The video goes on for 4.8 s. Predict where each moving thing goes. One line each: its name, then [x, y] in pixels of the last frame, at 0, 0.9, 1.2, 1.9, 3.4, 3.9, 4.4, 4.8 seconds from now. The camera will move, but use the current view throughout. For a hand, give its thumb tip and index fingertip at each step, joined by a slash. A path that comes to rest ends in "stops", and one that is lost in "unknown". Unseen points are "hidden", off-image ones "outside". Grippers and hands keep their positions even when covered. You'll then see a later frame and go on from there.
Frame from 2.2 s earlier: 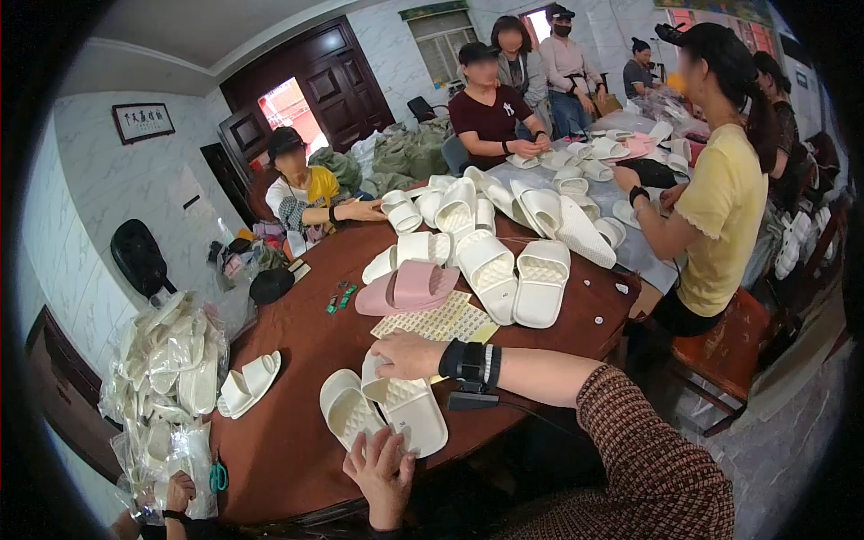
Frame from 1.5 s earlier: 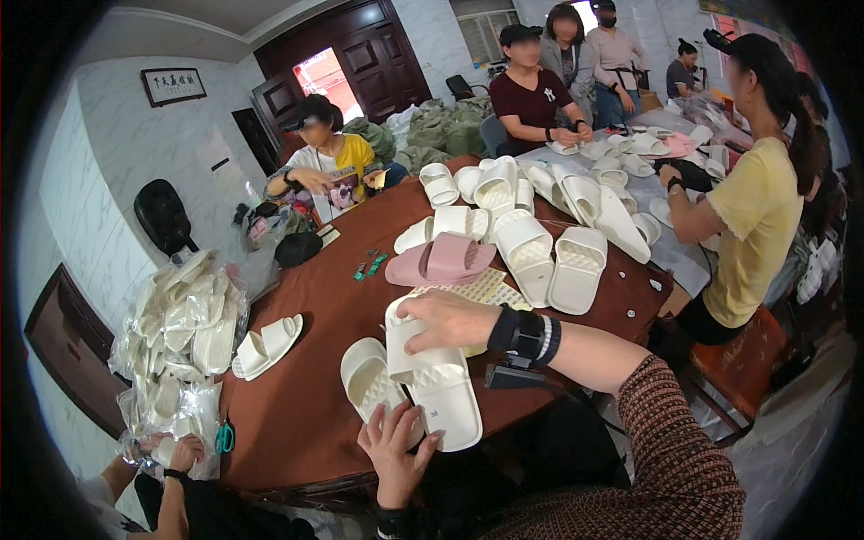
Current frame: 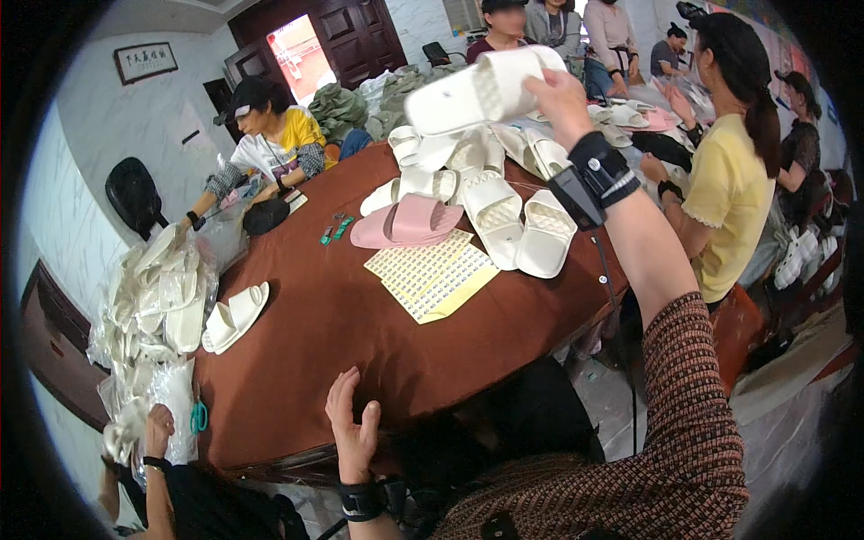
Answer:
white slide slipper: [497, 84] [523, 186] stops
white slide slipper, size 40 sticker: hidden hidden hidden hidden [377, 370] [367, 370] [329, 380] [336, 365]
white slide slipper, size 41 sticker: hidden hidden hidden hidden [426, 298] [462, 273] [421, 304] [399, 334]
left hand: [375, 402]/[356, 377] [376, 404]/[358, 377] [241, 355]/[247, 353] [243, 344]/[245, 341] [344, 417]/[338, 383] [295, 413]/[291, 387] [260, 337]/[260, 321] [306, 326]/[295, 308]
right hand: [521, 82]/[525, 82] [477, 267]/[465, 250] [491, 289]/[478, 277] [479, 305]/[471, 301] [472, 268]/[454, 277] [509, 221]/[492, 237] [424, 231]/[420, 246] [402, 271]/[400, 260]

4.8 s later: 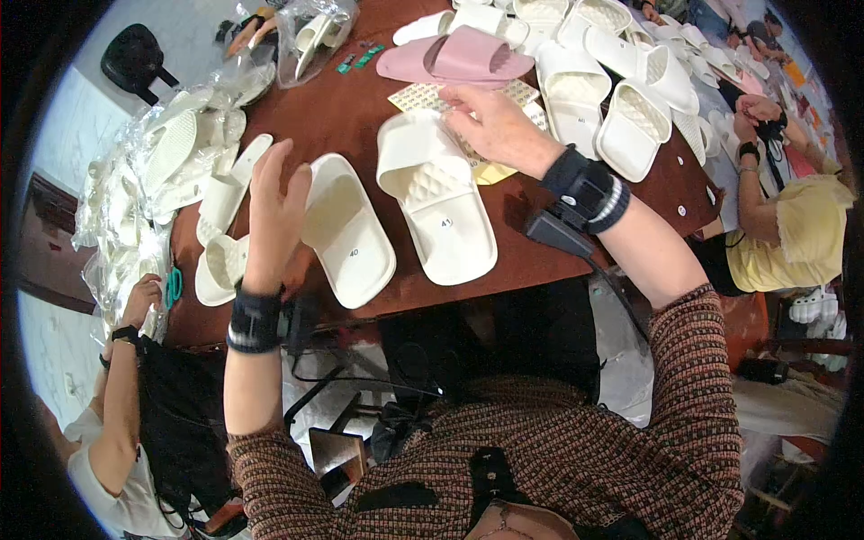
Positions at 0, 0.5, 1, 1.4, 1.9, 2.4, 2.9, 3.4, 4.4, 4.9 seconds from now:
left hand: [298, 168]/[287, 143] [435, 286]/[433, 259] stops
right hand: [445, 110]/[444, 97] [446, 201]/[424, 185] [449, 219]/[425, 196] [444, 212]/[417, 188] [437, 201]/[411, 181] [442, 209]/[420, 194] [440, 199]/[418, 188] [443, 208]/[415, 187] [440, 207]/[416, 191] [434, 206]/[416, 196]

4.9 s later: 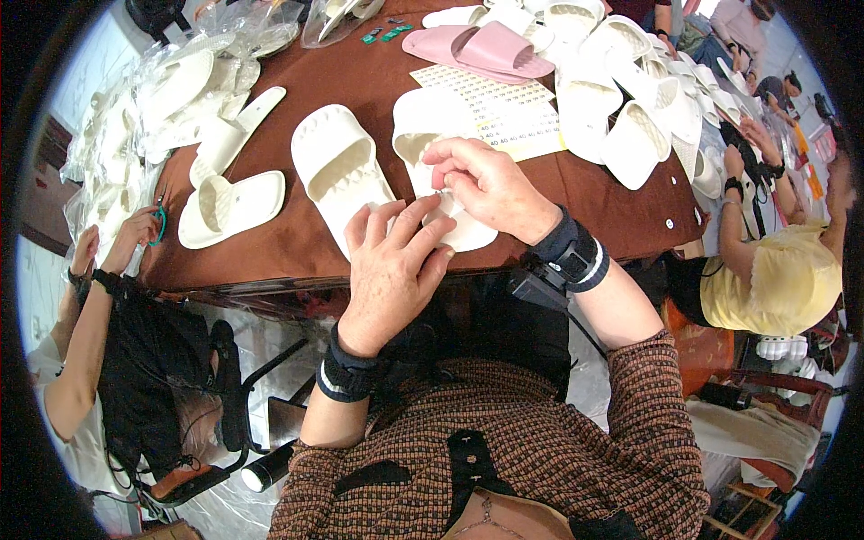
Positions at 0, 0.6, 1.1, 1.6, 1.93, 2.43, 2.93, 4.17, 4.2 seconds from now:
right hand: [450, 175]/[434, 162] [437, 191]/[426, 185] [439, 194]/[429, 188] [452, 186]/[436, 180] [460, 178]/[440, 173] [464, 166]/[451, 162] [465, 153]/[456, 152] [427, 115]/[425, 95] [423, 119]/[422, 99]

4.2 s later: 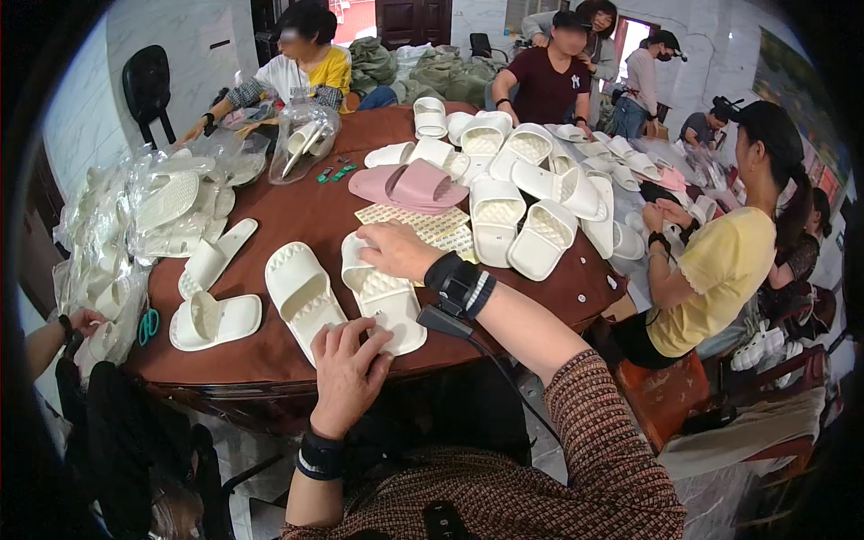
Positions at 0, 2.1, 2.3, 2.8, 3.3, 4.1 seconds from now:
white slide slipper, size 40 sticker: [306, 301] [322, 304] [315, 314] [310, 283] [336, 279] [300, 291]
white slide slipper, size 41 sticker: [379, 292] [413, 321] [415, 322] [407, 319] [403, 329] [369, 336]
left hand: [385, 357]/[385, 336] [302, 371]/[293, 375] [315, 374]/[326, 374] [340, 373]/[341, 364] [365, 371]/[365, 365] [382, 373]/[386, 363]
right hand: [363, 250]/[362, 233] [461, 321]/[470, 327] [470, 321]/[473, 328] [480, 324]/[480, 333] [474, 337]/[474, 349] [433, 359]/[413, 357]

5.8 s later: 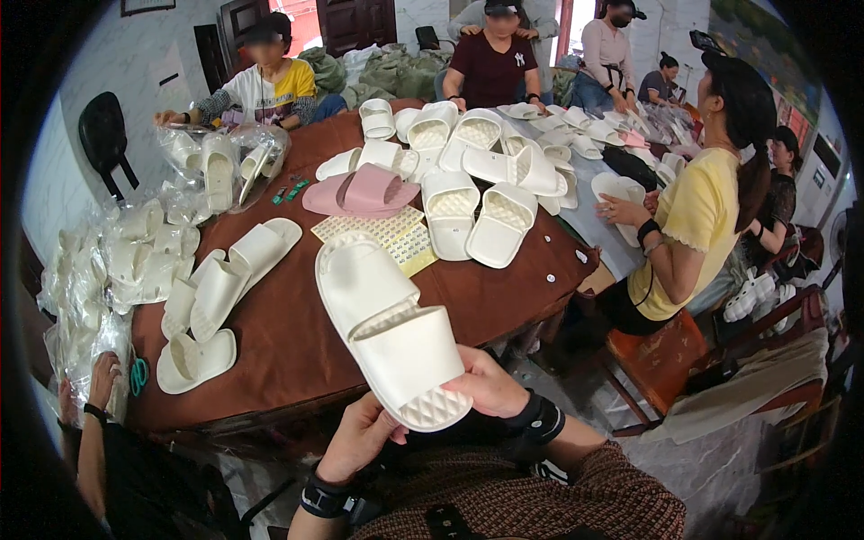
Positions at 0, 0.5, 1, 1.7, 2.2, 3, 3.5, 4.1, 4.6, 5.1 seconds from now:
white slide slipper, size 40 sticker: [367, 294] [507, 108] [559, 190] stops
white slide slipper, size 41 sticker: [409, 358] [502, 140] [503, 157] stops
white slide slipper, size 41 sticker: [220, 297] [220, 297] [220, 297] [218, 286] [248, 294] [306, 290] [327, 299] [311, 304] [347, 286] [390, 258]
white slide slipper, size 41 sticker: [262, 251] [262, 251] [262, 251] [261, 251] [304, 281] [372, 352] [368, 353] [322, 381] [350, 388] [364, 382]
left hand: [400, 407]/[406, 403] [372, 391]/[373, 383] [204, 324]/[199, 316] [187, 301]/[196, 305] [195, 314]/[197, 308] [251, 273]/[253, 258] [272, 369]/[287, 371] [310, 423]/[312, 396] [328, 438]/[329, 407] [347, 437]/[345, 407]
right hand: [440, 377]/[417, 357] [495, 169]/[482, 174] [460, 243]/[453, 231] [451, 248]/[447, 241] [451, 249]/[447, 243] [454, 245]/[446, 238] [393, 326]/[378, 305] [375, 346]/[363, 314] [387, 311]/[389, 258] [416, 263]/[422, 228]

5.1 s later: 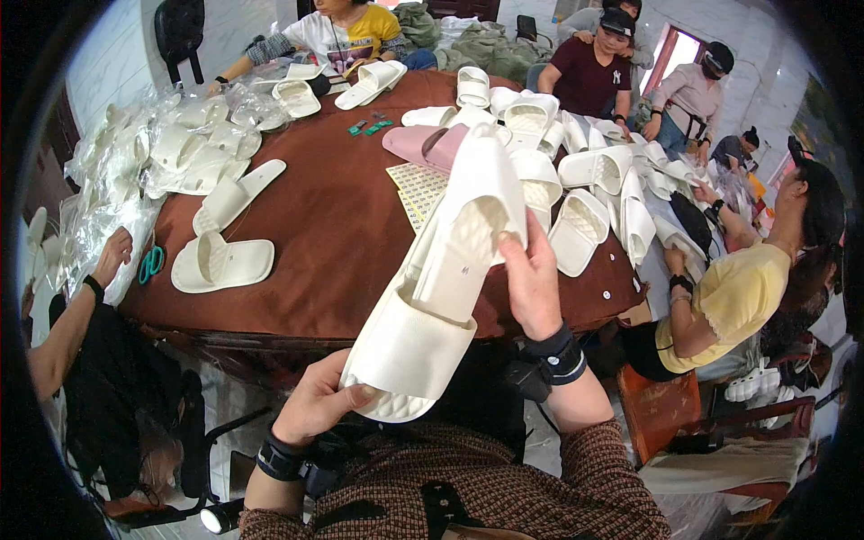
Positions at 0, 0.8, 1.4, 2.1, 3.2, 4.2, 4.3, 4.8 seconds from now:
white slide slipper, size 41 sticker: [473, 223] [520, 231] [439, 255] [433, 271] [433, 258] stops
white slide slipper, size 41 sticker: [408, 337] [361, 308] [358, 277] [356, 290] stops
left hand: [371, 388]/[377, 357] [267, 267]/[282, 253] [340, 180]/[335, 169] [353, 346]/[323, 296] [349, 301]/[349, 289] stops
right hand: [501, 236]/[513, 205] [548, 215]/[556, 184] [456, 220]/[457, 186] [457, 241]/[456, 211] [384, 283]/[355, 271] [384, 273]/[358, 264] stops

